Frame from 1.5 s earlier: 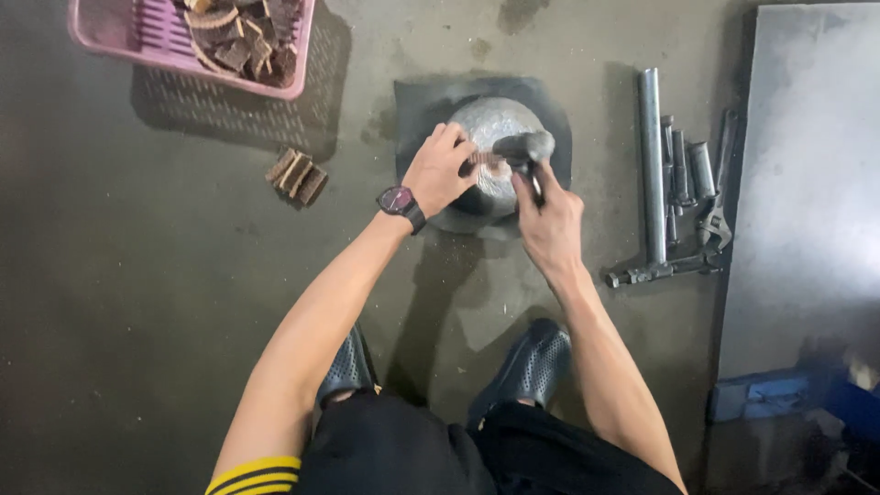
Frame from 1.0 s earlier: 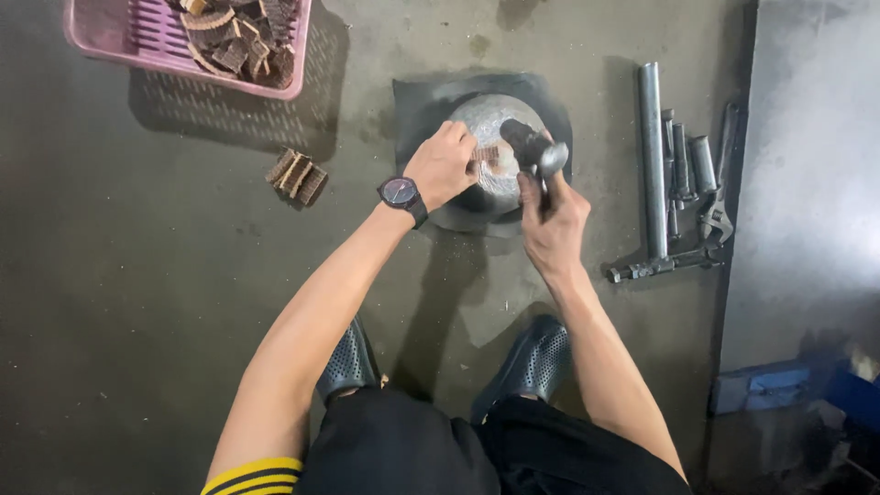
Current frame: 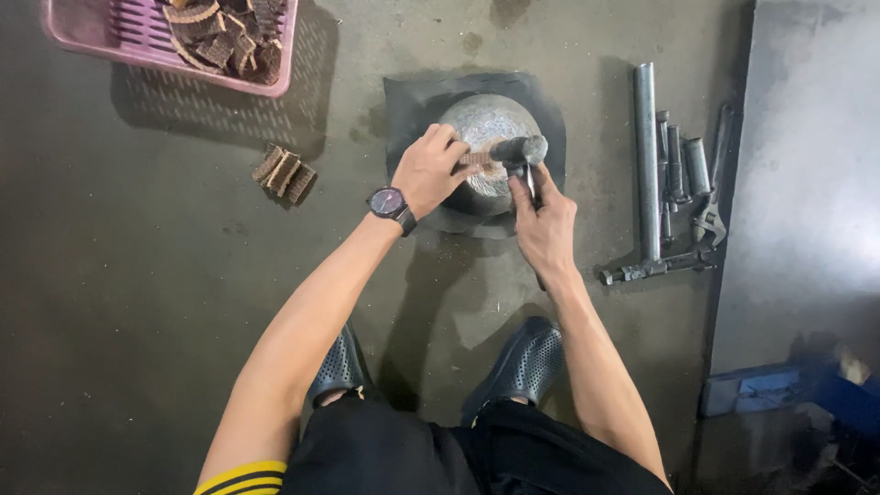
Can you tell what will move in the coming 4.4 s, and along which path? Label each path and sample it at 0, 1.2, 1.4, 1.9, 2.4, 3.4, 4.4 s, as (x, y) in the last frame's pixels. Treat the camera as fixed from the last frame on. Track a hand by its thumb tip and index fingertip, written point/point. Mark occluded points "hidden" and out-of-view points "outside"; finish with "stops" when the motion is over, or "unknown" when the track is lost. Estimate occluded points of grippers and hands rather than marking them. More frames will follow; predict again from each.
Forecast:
ball-peen hammer: (529, 182) (525, 180) (531, 197) (513, 194) (530, 180) (548, 171) (546, 183)
ridged brown curved segment: (474, 159) (470, 157) (414, 133) hidden hidden hidden hidden
ridged brown curved segment: (267, 164) (267, 164) (265, 163) (262, 161) (402, 154) (487, 152) (496, 150)
left hand: (474, 172)/(464, 154) (462, 174)/(458, 156) (408, 143)/(400, 134) (264, 174)/(253, 162) (399, 164)/(411, 146) (479, 163)/(475, 148) (490, 168)/(505, 158)
right hand: (513, 180)/(527, 154) (510, 183)/(522, 155) (518, 188)/(528, 166) (494, 190)/(515, 161) (521, 174)/(525, 156) (530, 174)/(538, 153) (529, 179)/(533, 161)

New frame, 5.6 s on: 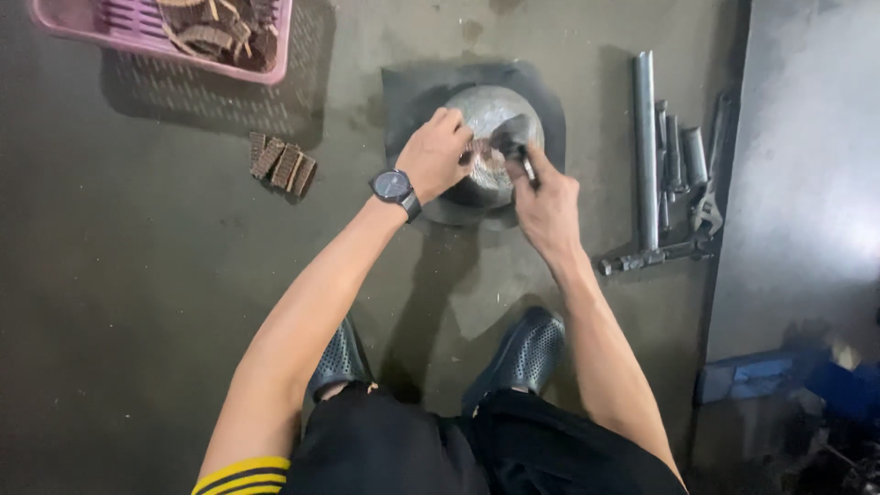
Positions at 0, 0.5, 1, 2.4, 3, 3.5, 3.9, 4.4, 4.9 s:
ball-peen hammer: (527, 166) (524, 190) (513, 188) (511, 171) (537, 173) stops
ridged brown curved segment: (476, 147) (301, 51) hidden hidden hidden hidden hidden hidden hidden
ridged brown curved segment: (267, 158) (259, 158) (251, 158) (472, 149) (471, 147) (484, 139) (480, 149) (478, 151) (473, 140)
left hand: (466, 170)/(463, 149) (253, 38)/(243, 21) (255, 170)/(244, 152) (466, 161)/(461, 146) (459, 157)/(454, 140) (478, 158)/(485, 141) (469, 166)/(468, 146) (463, 162)/(466, 140) (461, 152)/(454, 144)
right hand: (509, 170)/(525, 142) (513, 186)/(519, 172) (499, 182)/(510, 172) (502, 172)/(514, 144) (515, 164)/(520, 150) (527, 157)/(529, 135) (516, 175)/(532, 151) (510, 176)/(517, 151) (519, 170)/(528, 145)

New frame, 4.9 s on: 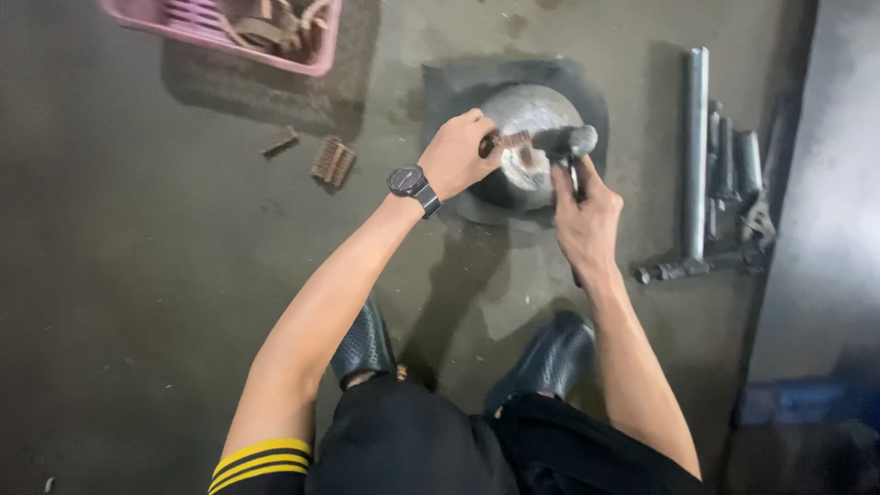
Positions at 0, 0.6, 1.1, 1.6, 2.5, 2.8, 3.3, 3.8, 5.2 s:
ball-peen hammer: (573, 176) (547, 193) (556, 181) (569, 177) (573, 179) (556, 180) (582, 181) (573, 189) (565, 189)
ridged brown curved segment: (279, 142) (279, 142) (422, 125) (513, 153) (513, 150) (508, 158) (526, 143) (516, 150) (471, 123)
left hand: (497, 152)/(491, 144) (234, 138)/(210, 119) (402, 141)/(391, 131) (504, 167)/(502, 152) (498, 162)/(496, 148) (497, 175)/(496, 152) (509, 156)/(518, 141) (503, 163)/(504, 144) (456, 130)/(449, 125)
right hand: (555, 171)/(566, 147) (534, 185)/(530, 184) (549, 172)/(546, 164) (554, 177)/(573, 146) (551, 177)/(566, 144) (542, 174)/(561, 146) (573, 174)/(580, 152) (552, 185)/(564, 165) (550, 184)/(565, 164)

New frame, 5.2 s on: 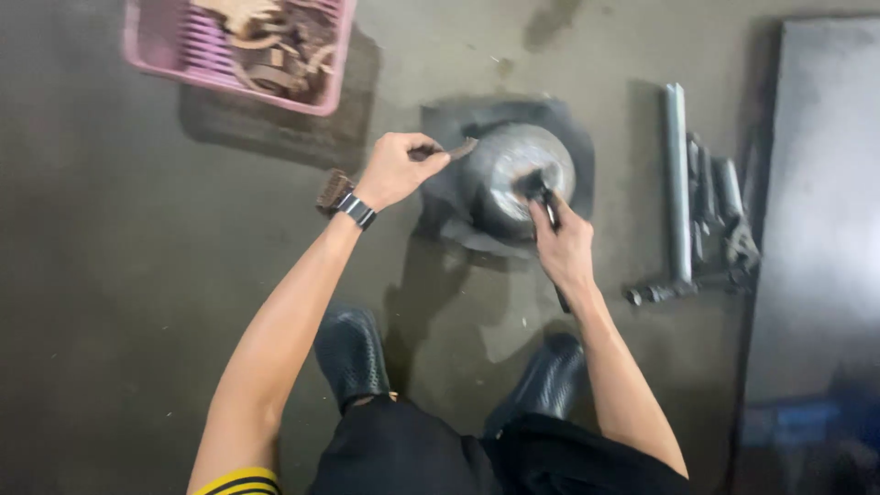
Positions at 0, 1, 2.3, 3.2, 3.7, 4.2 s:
ridged brown curved segment: hidden (377, 164) (498, 180) (506, 182) (500, 179) (421, 113)
left hand: (444, 158)/(437, 154) (379, 178)/(369, 165) (489, 192)/(486, 173) (489, 188)/(497, 176) (488, 192)/(487, 175) (409, 124)/(399, 114)
right hand: (534, 204)/(546, 186) (528, 196)/(531, 187) (522, 196)/(534, 171) (542, 204)/(550, 185) (522, 205)/(537, 175) (529, 204)/(536, 190)

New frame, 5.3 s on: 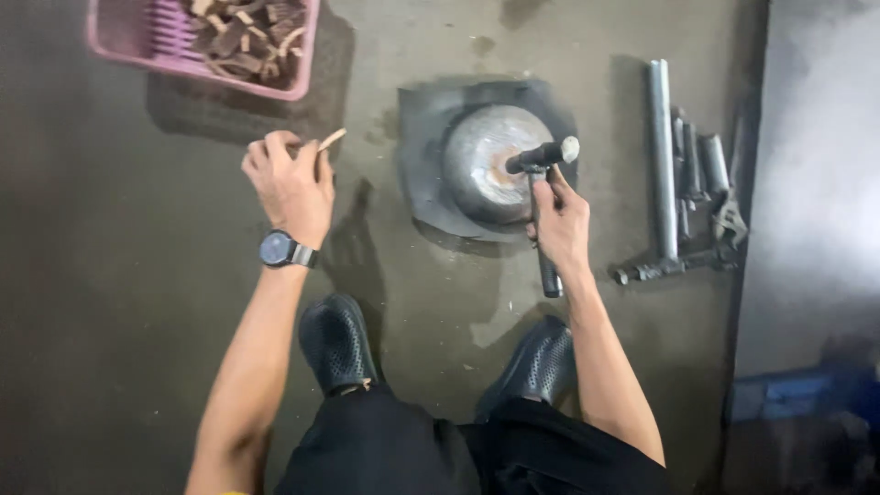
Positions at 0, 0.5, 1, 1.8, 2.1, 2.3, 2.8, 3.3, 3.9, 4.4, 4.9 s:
ball-peen hammer: (542, 191) (543, 186) (528, 185) (527, 185) (553, 192) (541, 183) (558, 173) (546, 187) (548, 185) (542, 186) (533, 197)
ridged brown curved segment: (327, 142) (491, 161) (491, 166) (492, 161) (493, 159) (492, 162) (495, 168) (497, 165) (493, 162) (460, 141) hidden
left hand: (329, 156)/(321, 143) (485, 173)/(480, 153) (485, 179)/(479, 162) (479, 176)/(476, 156) (484, 169)/(477, 155) (478, 173)/(476, 159) (493, 195)/(484, 172) (480, 182)/(484, 156) (481, 170)/(477, 160) (448, 151)/(443, 139) (217, 128)/(193, 100)
right hand: (538, 184)/(541, 164) (535, 185)/(550, 161) (517, 182)/(529, 159) (519, 182)/(528, 158) (533, 183)/(541, 161) (524, 178)/(540, 150) (542, 174)/(552, 147) (534, 186)/(548, 160) (530, 186)/(539, 164) (526, 188)/(540, 164) (522, 189)/(526, 173)

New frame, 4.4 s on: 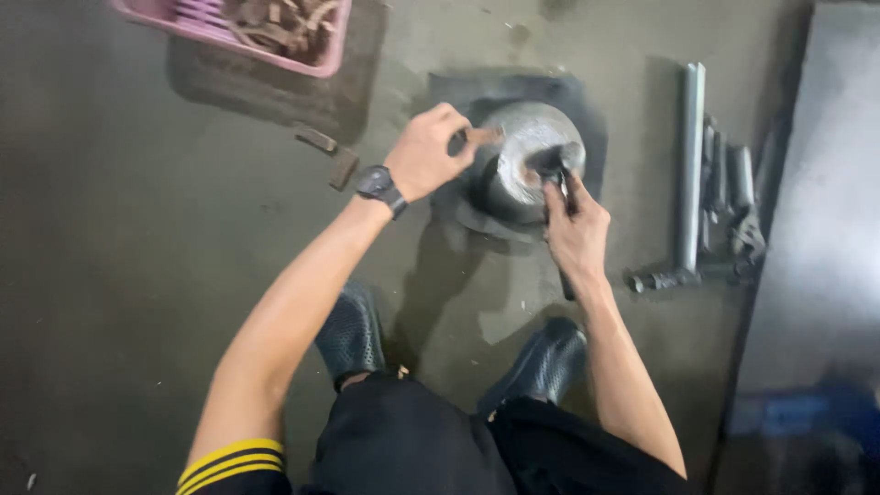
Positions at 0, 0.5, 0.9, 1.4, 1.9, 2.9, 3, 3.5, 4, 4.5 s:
ball-peen hammer: (562, 188) (553, 199) (552, 196) (563, 192) (552, 200) (567, 186) (579, 195) (580, 187) (567, 199) (560, 200)
ridged brown curved segment: (316, 139) (316, 139) (326, 141) (514, 164) (511, 163) (513, 165) (515, 162) (532, 153) (516, 159) (513, 161)
left hand: (470, 146)/(466, 132) (231, 102)/(208, 71) (318, 153)/(312, 140) (507, 178)/(511, 150) (505, 173)/(502, 160) (494, 177)/(495, 161) (499, 172)/(499, 158) (514, 173)/(536, 157) (505, 168)/(500, 155) (500, 167)/(500, 152)
right hand: (547, 189)/(562, 166) (543, 190)/(547, 174) (544, 188)/(547, 177) (554, 186)/(560, 168) (532, 194)/(549, 165) (551, 187)/(566, 161) (554, 184)/(572, 156) (564, 181)/(575, 161) (545, 190)/(563, 164) (543, 191)/(555, 170)

